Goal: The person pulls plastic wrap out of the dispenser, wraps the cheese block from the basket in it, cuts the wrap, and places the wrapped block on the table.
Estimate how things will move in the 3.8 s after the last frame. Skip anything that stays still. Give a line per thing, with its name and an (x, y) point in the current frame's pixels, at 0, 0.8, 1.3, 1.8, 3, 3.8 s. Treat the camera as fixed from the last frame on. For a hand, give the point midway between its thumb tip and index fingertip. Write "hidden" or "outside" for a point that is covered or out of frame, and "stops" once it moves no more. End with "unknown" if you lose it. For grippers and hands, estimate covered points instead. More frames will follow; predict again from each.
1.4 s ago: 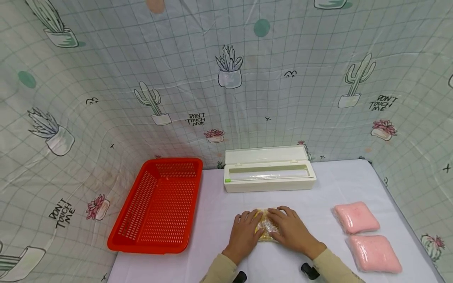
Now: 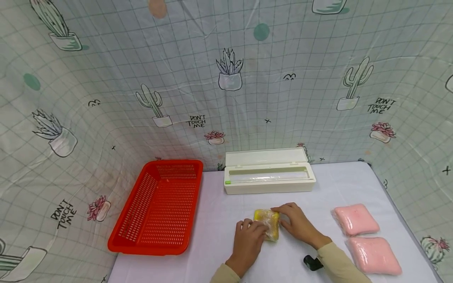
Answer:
yellow cheese block in plastic wrap: (267, 224) (268, 226) (264, 224) (265, 223) (286, 221) (285, 222)
left hand: (269, 230) (257, 219) (252, 215) (258, 223) (277, 219) unknown
right hand: (276, 213) (277, 210) (273, 211) (273, 220) (293, 219) unknown

